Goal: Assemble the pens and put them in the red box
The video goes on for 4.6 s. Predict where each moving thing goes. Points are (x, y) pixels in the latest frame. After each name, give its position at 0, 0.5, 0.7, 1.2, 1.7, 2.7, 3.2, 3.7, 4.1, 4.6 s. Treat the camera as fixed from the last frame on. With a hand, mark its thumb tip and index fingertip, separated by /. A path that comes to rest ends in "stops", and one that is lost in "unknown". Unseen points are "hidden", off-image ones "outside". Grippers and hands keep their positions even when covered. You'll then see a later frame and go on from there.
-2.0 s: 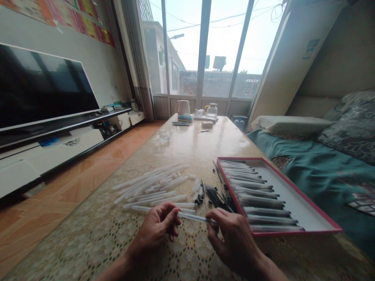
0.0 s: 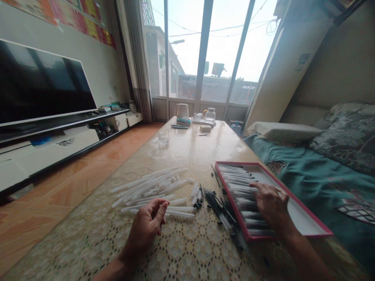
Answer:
translucent white pen barrel: (177, 214) (177, 214) (177, 215) (177, 210) (175, 212) (170, 209) (165, 204) (168, 207) (174, 213) (170, 210)
thin black ink refill: hidden hidden hidden hidden hidden (218, 202) (199, 211) (195, 214) hidden hidden
left hand: (170, 204)/(170, 204) (168, 217)/(174, 212) (168, 219)/(174, 216) (168, 213)/(177, 209) (172, 211)/(176, 204) (170, 205)/(168, 207) (162, 202)/(160, 203) (169, 205)/(169, 204) (178, 212)/(180, 212) (172, 208)/(174, 208)
right hand: (258, 191)/(251, 185) (219, 207)/(215, 207) (216, 212)/(213, 212) (215, 210)/(209, 209) (222, 209)/(221, 211) (220, 206)/(217, 212) (210, 214)/(209, 222) (207, 216)/(205, 222) (221, 205)/(212, 209) (213, 210)/(209, 213)

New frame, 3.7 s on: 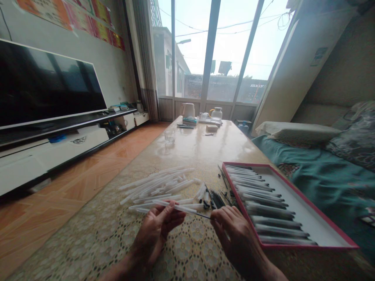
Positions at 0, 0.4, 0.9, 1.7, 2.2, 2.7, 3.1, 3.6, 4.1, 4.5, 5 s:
translucent white pen barrel: (175, 207) (181, 213) (176, 210) (183, 214) (184, 215) (185, 216) (185, 216) (184, 214) (186, 216) (186, 217) (188, 219)
small black pen tip: hidden hidden (216, 208) (208, 218) (210, 220) (210, 222) (210, 221) (208, 220) (210, 223) (210, 223) (212, 226)
left hand: (176, 205)/(176, 204) (185, 212)/(187, 212) (179, 209)/(181, 208) (188, 213)/(191, 212) (189, 216)/(192, 214) (189, 216)/(193, 215) (189, 216)/(193, 215) (189, 215)/(192, 214) (191, 217)/(193, 215) (190, 218)/(194, 216) (192, 220)/(195, 217)
right hand: (215, 219)/(213, 225) (230, 208)/(220, 211) (221, 212)/(217, 215) (208, 222)/(210, 222) (208, 218)/(210, 231) (210, 218)/(212, 241) (210, 219)/(211, 239) (208, 222)/(208, 227) (209, 221)/(211, 236) (209, 222)/(212, 238) (213, 216)/(212, 234)

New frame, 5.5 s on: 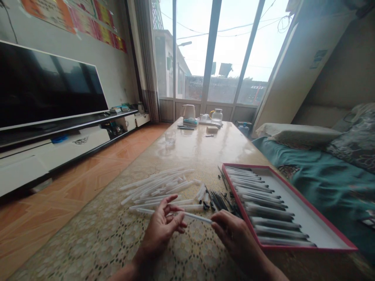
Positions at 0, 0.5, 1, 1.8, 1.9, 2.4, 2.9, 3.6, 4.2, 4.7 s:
translucent white pen barrel: (195, 217) (213, 203) (214, 203) (205, 219) (204, 221) (203, 226) (204, 232) (259, 189) (253, 184) hidden
small clear pen cap: hidden hidden (172, 184) (186, 217) (186, 218) (189, 223) hidden hidden hidden hidden
left hand: (186, 211)/(178, 196) (171, 188)/(176, 186) (174, 184)/(175, 186) (189, 212)/(190, 217) (189, 212)/(191, 217) (192, 222)/(191, 235) (195, 228)/(192, 244) (183, 210)/(183, 206) (178, 204)/(178, 204) (178, 206)/(175, 212)
right hand: (213, 223)/(212, 229) (222, 214)/(222, 215) (223, 213)/(219, 209) (224, 226)/(220, 227) (219, 226)/(217, 229) (213, 233)/(217, 238) (213, 236)/(218, 250) (263, 192)/(258, 188) (261, 183)/(255, 181) (207, 209)/(201, 206)

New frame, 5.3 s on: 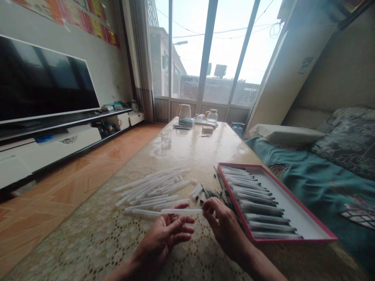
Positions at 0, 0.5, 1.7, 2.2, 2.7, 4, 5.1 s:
translucent white pen barrel: (182, 211) (173, 209) (166, 205) (171, 207) (172, 210) (178, 213) (178, 213)
small black pen tip: hidden hidden hidden hidden (206, 206) (201, 219) (200, 216)
left hand: (189, 216)/(189, 209) (177, 209)/(181, 208) (171, 206)/(170, 204) (176, 207)/(177, 206) (177, 209)/(180, 208) (185, 213)/(187, 213) (185, 212)/(187, 211)
right hand: (207, 212)/(205, 217) (219, 208)/(219, 208) (208, 215)/(203, 219) (215, 203)/(211, 206) (210, 208)/(206, 209) (202, 214)/(205, 227) (201, 216)/(201, 222)

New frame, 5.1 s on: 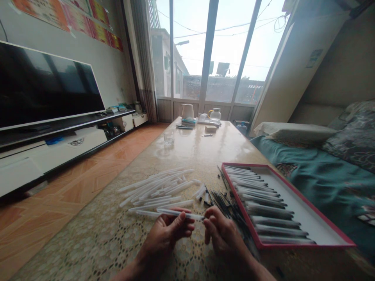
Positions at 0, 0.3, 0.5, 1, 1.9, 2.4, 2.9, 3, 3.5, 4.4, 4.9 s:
translucent white pen barrel: (180, 215) (181, 215) (182, 215) (182, 215) (194, 214) (203, 211) (207, 206) (207, 206) (207, 207) (209, 209) (201, 220)
small black pen tip: (203, 219) (205, 219) (206, 219) (205, 219) (217, 214) hidden hidden hidden hidden hidden hidden
small clear pen cap: hidden hidden hidden hidden hidden hidden hidden hidden (170, 200) (183, 210) (182, 213)
left hand: (188, 214)/(190, 213) (188, 215)/(190, 214) (189, 215)/(191, 215) (189, 215)/(191, 214) (188, 215)/(188, 213) (181, 208)/(179, 201) (155, 196)/(158, 197) (156, 196)/(158, 197) (170, 199)/(175, 200) (186, 205)/(184, 201) (183, 209)/(180, 214)
right hand: (205, 219)/(205, 225) (205, 219)/(205, 226) (206, 218)/(207, 232) (207, 218)/(207, 229) (218, 209)/(218, 225) (212, 218)/(209, 223) (215, 214)/(212, 219) (215, 213)/(213, 219) (216, 215)/(213, 219) (217, 216)/(215, 219) (216, 230)/(212, 231)

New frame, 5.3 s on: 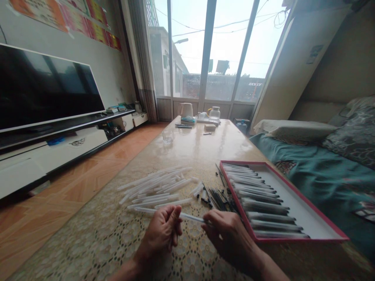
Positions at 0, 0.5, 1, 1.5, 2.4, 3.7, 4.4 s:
translucent white pen barrel: (196, 219) (197, 221) (205, 210) (247, 174) hidden hidden hidden
left hand: (182, 206)/(181, 221) (185, 216)/(181, 232) (187, 213)/(189, 216) (172, 200)/(175, 200) (152, 193)/(154, 197) (175, 204)/(176, 204) (173, 204)/(175, 207)
right hand: (206, 225)/(207, 231) (206, 223)/(210, 232) (216, 211)/(215, 215) (251, 175)/(248, 174) (206, 192)/(203, 194) (217, 204)/(215, 203) (222, 211)/(221, 208)

